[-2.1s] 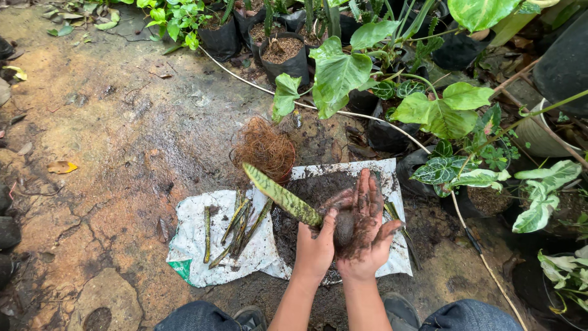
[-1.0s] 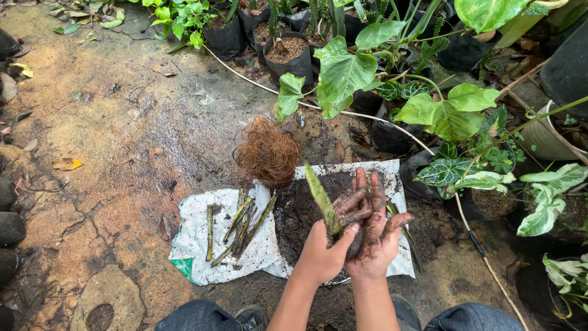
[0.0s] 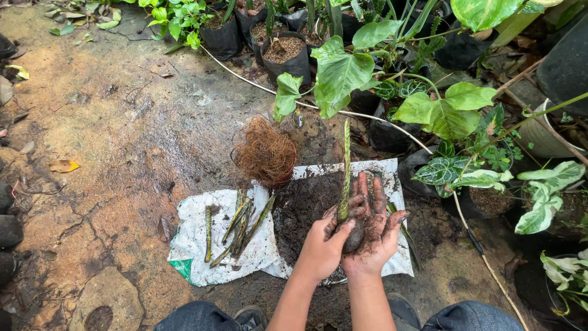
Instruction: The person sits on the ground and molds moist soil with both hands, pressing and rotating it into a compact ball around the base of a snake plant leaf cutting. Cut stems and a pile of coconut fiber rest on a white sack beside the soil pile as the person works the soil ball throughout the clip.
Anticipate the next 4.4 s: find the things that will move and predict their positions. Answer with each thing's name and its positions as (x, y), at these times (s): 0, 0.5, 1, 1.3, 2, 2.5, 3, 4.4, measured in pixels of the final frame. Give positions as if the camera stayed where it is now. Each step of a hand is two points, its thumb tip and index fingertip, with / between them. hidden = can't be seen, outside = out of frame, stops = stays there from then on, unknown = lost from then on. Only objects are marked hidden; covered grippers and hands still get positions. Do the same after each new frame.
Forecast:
left hand: (353, 223)/(361, 212) (350, 227)/(358, 217) (352, 224)/(357, 217) (357, 229)/(365, 218) (352, 235)/(357, 221) (346, 222)/(354, 213) (345, 217)/(358, 212) (359, 228)/(355, 221)
right hand: (409, 211)/(376, 178) (403, 206)/(367, 179) (411, 210)/(372, 180) (412, 209)/(373, 179) (407, 203)/(367, 179) (402, 210)/(370, 188) (401, 217)/(367, 192) (410, 217)/(376, 188)

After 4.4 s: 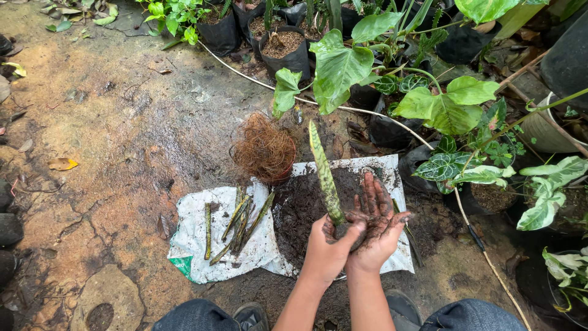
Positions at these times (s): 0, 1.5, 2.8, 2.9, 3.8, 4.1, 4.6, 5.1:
snake plant leaf cutting with soil ball: (344, 227) (347, 230) (344, 228) (344, 227) (339, 228) (333, 225) (324, 222) (325, 222)
left hand: (359, 225)/(355, 218) (343, 212)/(354, 214) (332, 216)/(344, 200) (326, 214)/(338, 195) (326, 215)/(339, 204) (320, 206)/(339, 200) (301, 196)/(309, 180) (314, 204)/(315, 182)
right hand: (410, 214)/(376, 185) (400, 207)/(388, 185) (375, 200)/(347, 183) (379, 201)/(347, 184) (348, 215)/(341, 195) (351, 204)/(335, 195) (351, 205)/(318, 190) (342, 212)/(322, 201)

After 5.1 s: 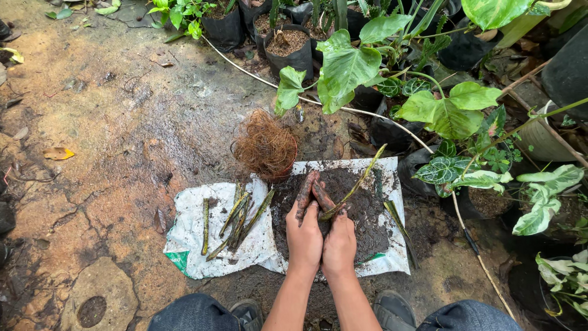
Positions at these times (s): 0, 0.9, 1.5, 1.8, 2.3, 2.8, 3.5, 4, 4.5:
snake plant leaf cutting with soil ball: (324, 221) (330, 230) (339, 224) (340, 227) (337, 223) (331, 230) (341, 225) (341, 218) (348, 223)
left hand: (315, 202)/(317, 180) (317, 194)/(330, 182) (333, 205)/(341, 203) (337, 210)/(340, 204) (330, 201)/(341, 193) (328, 203)/(343, 198) (336, 206)/(340, 194) (317, 197)/(345, 195) (336, 211)/(350, 222)
right hand: (342, 212)/(322, 200) (357, 208)/(339, 177) (360, 207)/(346, 185) (342, 207)/(347, 178) (350, 200)/(340, 175) (371, 216)/(345, 183) (350, 211)/(345, 193) (361, 196)/(346, 179) (379, 196)/(348, 188)

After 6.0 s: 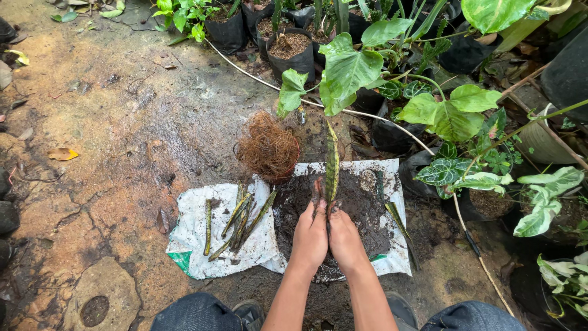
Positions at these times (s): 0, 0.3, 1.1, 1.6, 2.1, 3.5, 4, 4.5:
snake plant leaf cutting with soil ball: (329, 211) (330, 222) (340, 229) (342, 223) (338, 221) (349, 220) (335, 226) (333, 223)
left hand: (321, 202)/(332, 201) (310, 192)/(331, 182) (326, 199)/(345, 208) (331, 206)/(329, 188) (325, 208)/(323, 185) (335, 206)/(343, 208) (318, 197)/(342, 204) (324, 208)/(325, 192)
right hand: (334, 208)/(318, 210) (351, 203)/(326, 190) (380, 199)/(349, 178) (359, 208)/(331, 191) (346, 210)/(326, 193) (375, 202)/(360, 175) (383, 200)/(349, 175) (349, 208)/(327, 184)

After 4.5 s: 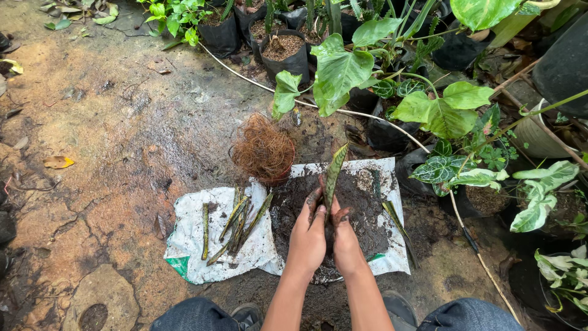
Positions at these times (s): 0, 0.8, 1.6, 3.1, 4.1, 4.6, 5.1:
snake plant leaf cutting with soil ball: (329, 224) (326, 228) (336, 242) (322, 239) (320, 224) (328, 227) (317, 231)
left hand: (320, 210)/(321, 194) (305, 215)/(330, 224) (369, 256)/(352, 220) (339, 232)/(339, 234) (328, 216)/(336, 209) (318, 215)/(325, 199) (304, 203)/(306, 206)
right hand: (344, 208)/(323, 185) (357, 203)/(346, 183) (399, 227)/(359, 184) (369, 212)/(345, 185) (344, 210)/(337, 188) (364, 205)/(353, 180) (352, 212)/(334, 186)

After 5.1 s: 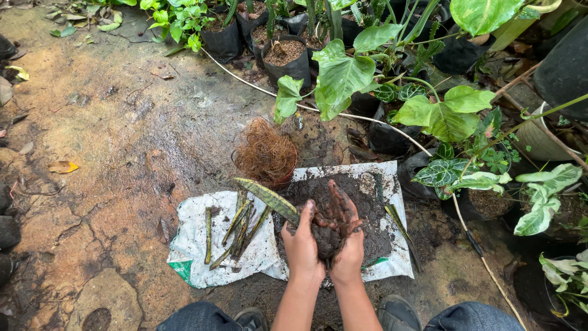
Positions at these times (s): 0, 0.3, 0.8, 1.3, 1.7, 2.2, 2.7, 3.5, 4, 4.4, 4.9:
snake plant leaf cutting with soil ball: (321, 235) (306, 223) (325, 229) (328, 227) (324, 226) (334, 222) (335, 234) (336, 225) (334, 226) (339, 230) (341, 226)
left hand: (307, 207)/(309, 210) (316, 209)/(316, 210) (314, 207)/(325, 208) (338, 220)/(335, 222) (332, 212)/(333, 208) (324, 205)/(332, 202) (327, 210)/(334, 206) (349, 220)/(344, 212) (351, 220)/(348, 219) (328, 208)/(338, 207) (343, 217)/(349, 217)
right hand: (355, 216)/(337, 190) (333, 233)/(329, 187) (364, 221)/(338, 191) (364, 205)/(359, 185) (362, 203)/(350, 184) (389, 211)/(359, 183) (388, 224)/(355, 190) (373, 203)/(337, 199) (376, 214)/(351, 199) (390, 207)/(347, 193) (372, 208)/(353, 197)

